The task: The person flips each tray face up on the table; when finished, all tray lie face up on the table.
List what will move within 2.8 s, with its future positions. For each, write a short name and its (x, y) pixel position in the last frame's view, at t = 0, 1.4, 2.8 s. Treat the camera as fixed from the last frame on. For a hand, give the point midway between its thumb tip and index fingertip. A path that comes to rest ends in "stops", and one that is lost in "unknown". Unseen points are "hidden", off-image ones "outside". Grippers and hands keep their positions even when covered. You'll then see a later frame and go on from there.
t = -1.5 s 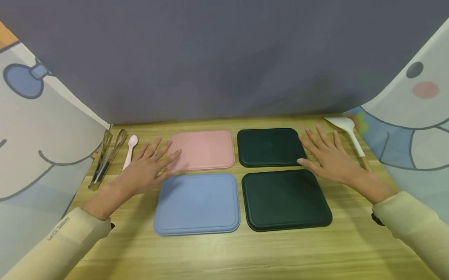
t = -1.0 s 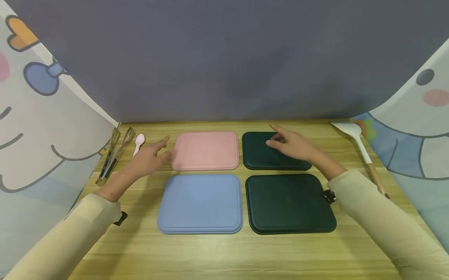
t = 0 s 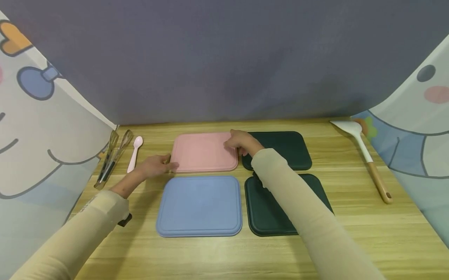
pink tray: (205, 152) (202, 151) (199, 140)
left hand: (170, 159) (168, 156) (169, 129)
right hand: (227, 136) (229, 138) (213, 114)

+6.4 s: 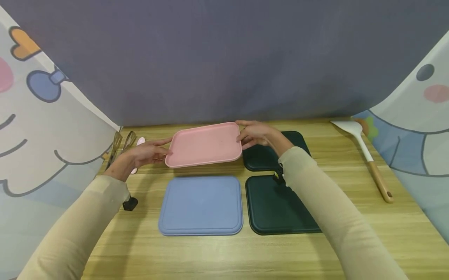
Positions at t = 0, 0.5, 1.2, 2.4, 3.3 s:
pink tray: (205, 145) (204, 150) stops
left hand: (168, 145) (170, 149) (170, 152) (169, 154) (200, 140)
right hand: (235, 130) (234, 139) (232, 143) (233, 143) (288, 119)

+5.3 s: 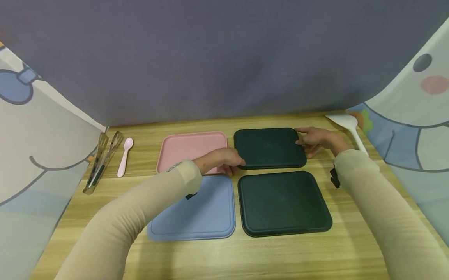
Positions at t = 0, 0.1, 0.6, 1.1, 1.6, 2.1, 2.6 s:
dark green tray: (269, 148) (269, 148) (269, 148) (269, 145) (269, 144) (266, 142) (266, 136)
left hand: (243, 164) (242, 164) (239, 163) (237, 153) (239, 146) (239, 141) (245, 125)
right hand: (299, 134) (299, 134) (299, 134) (300, 134) (300, 135) (296, 135) (276, 112)

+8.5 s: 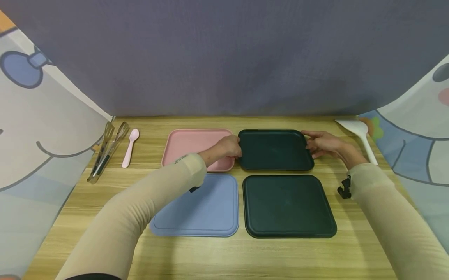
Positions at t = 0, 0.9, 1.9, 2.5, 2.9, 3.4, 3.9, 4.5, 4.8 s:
light blue tray: (196, 205) (196, 205) (196, 205) (196, 205) (196, 205) (196, 205) (195, 206) (188, 205) (185, 202)
left hand: (239, 146) (239, 157) (153, 199) (152, 211) (151, 217) (151, 218) (150, 220) (139, 214) (136, 209)
right hand: (307, 138) (307, 138) (230, 197) (227, 193) (227, 191) (229, 192) (229, 192) (227, 194) (225, 194)

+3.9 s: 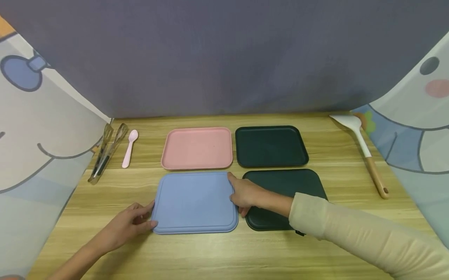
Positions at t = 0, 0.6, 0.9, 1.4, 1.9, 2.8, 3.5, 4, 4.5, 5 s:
light blue tray: (195, 202) (189, 201) (185, 198) (180, 193) (182, 192) (193, 199) (211, 198) (207, 191) (203, 193) (200, 192)
left hand: (151, 217) (141, 211) (138, 205) (139, 196) (150, 193) (165, 194) (189, 211) (153, 189) (151, 203) (154, 204)
right hand: (228, 187) (226, 189) (225, 190) (218, 193) (216, 192) (163, 160) (194, 160) (224, 153) (230, 157) (233, 161)

